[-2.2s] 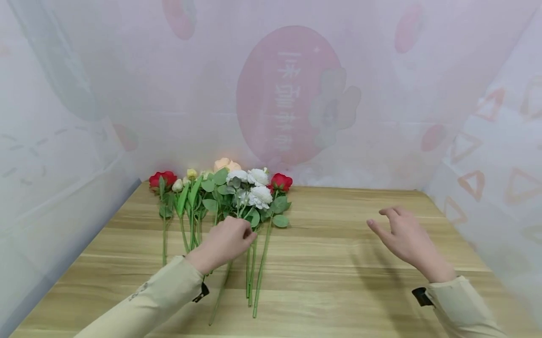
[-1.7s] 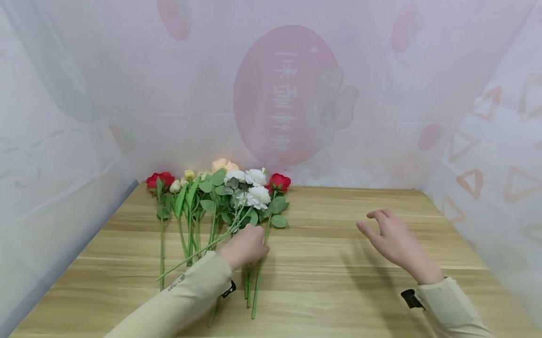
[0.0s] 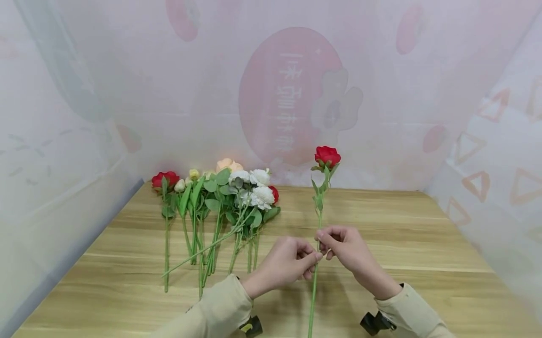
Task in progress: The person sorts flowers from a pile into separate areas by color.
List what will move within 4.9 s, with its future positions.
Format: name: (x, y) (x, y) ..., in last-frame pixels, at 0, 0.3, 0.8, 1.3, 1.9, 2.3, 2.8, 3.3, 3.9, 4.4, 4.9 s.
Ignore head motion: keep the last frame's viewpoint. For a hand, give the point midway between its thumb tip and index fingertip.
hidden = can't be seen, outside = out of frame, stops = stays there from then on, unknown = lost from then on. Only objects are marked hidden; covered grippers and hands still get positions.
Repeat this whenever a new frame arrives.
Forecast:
long-stemmed red rose: (320, 223) (337, 218) (410, 225) (436, 235) (413, 232) stops
red rose with broad leaves: (258, 232) (258, 232) (258, 232) (258, 232) (258, 232) (258, 232) (258, 232) (250, 229) (253, 226) (266, 230) (281, 221)
left hand: (312, 261) (307, 259) (268, 246) (264, 246) (242, 237) (243, 247) (249, 252) (249, 255) (249, 255) (269, 256) (297, 254)
right hand: (308, 237) (327, 238) (409, 244) (438, 249) (428, 237) (387, 229) (346, 237) (332, 240) (330, 238) (326, 238) (309, 236)

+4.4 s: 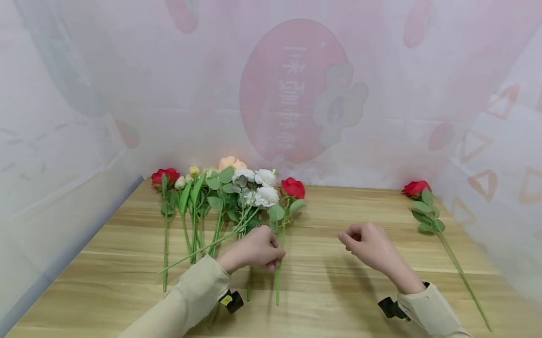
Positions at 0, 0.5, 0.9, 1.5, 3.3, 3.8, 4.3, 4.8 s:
red rose with broad leaves: (283, 228) (306, 218) (320, 217) (376, 201) (420, 230) stops
short-stemmed red rose: (250, 280) (250, 280) (250, 280) (250, 280) (250, 280) (250, 280) (255, 228) (268, 229)
left hand: (273, 257) (302, 256) (312, 263) (276, 241) (238, 245) (250, 241) (246, 249) (256, 247)
right hand: (332, 240) (315, 237) (309, 242) (365, 228) (401, 224) (337, 232) (320, 236) (316, 239)

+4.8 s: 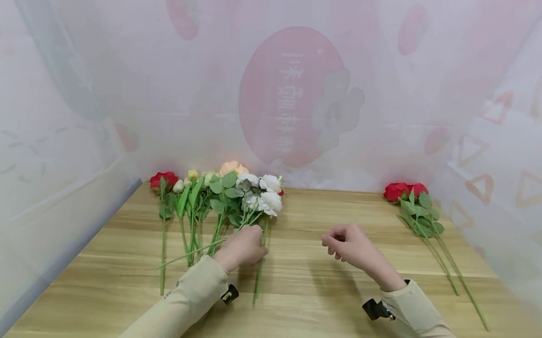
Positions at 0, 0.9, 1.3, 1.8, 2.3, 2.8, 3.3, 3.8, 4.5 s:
short-stemmed red rose: (267, 232) (300, 226) (307, 204) (316, 197) (315, 200) (353, 206) (438, 206) (429, 218) (425, 222)
left hand: (254, 251) (294, 245) (302, 243) (310, 252) (313, 261) (279, 248) (240, 243) (238, 246) (230, 237)
right hand: (315, 242) (308, 239) (305, 231) (306, 229) (303, 236) (346, 231) (424, 219) (425, 230) (418, 224)

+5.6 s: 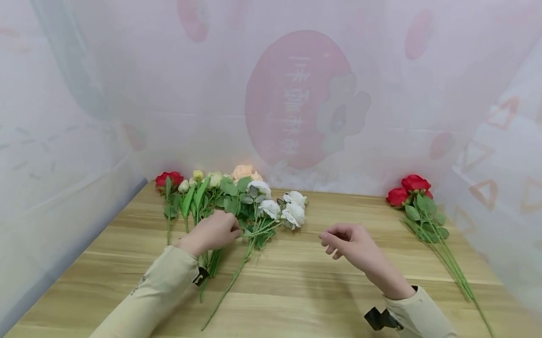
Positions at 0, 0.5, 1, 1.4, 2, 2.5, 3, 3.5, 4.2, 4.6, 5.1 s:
white flower spray: (266, 230) (265, 231) (284, 211) (309, 202) (315, 208) (315, 208) (331, 209) (375, 209) (388, 225) (383, 229) (387, 223)
left hand: (230, 236) (235, 242) (252, 227) (282, 235) (299, 252) (301, 259) (277, 247) (264, 242) (246, 253) stops
right hand: (313, 236) (308, 236) (305, 239) (303, 227) (305, 230) (304, 234) (326, 225) (367, 223) (389, 234) (381, 230) (353, 233)

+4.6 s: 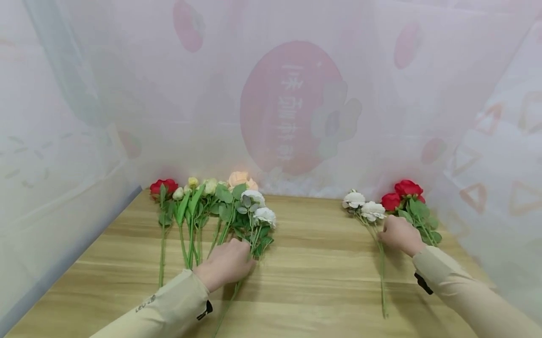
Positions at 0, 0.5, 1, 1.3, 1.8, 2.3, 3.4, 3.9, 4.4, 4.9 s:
leafy white flower spray: (254, 244) (254, 244) (254, 244) (256, 244) (263, 245) (281, 238) (294, 239) (299, 240) (302, 238) (334, 231)
left hand: (241, 261) (242, 262) (240, 265) (236, 271) (234, 261) (261, 261) (289, 256) (293, 261) (299, 265) (261, 262)
right hand: (375, 235) (347, 239) (315, 249) (306, 251) (305, 251) (303, 252) (295, 254) (291, 251) (292, 254) (327, 247)

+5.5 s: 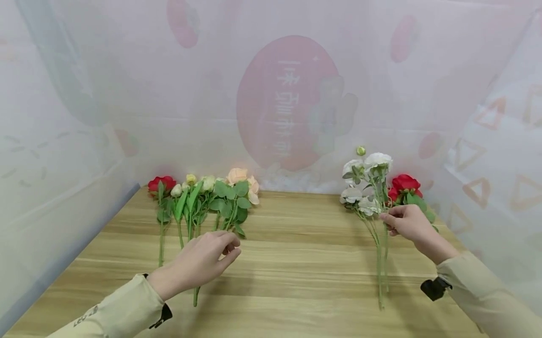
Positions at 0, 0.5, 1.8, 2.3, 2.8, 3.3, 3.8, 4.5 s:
leafy white flower spray: (384, 212) (380, 224) (373, 220) stops
left hand: (234, 250) (234, 253) (225, 248) (214, 232) (216, 227) (216, 237) (217, 240) (224, 239)
right hand: (372, 219) (373, 229) (374, 221) (363, 212) (321, 223) (307, 230) stops

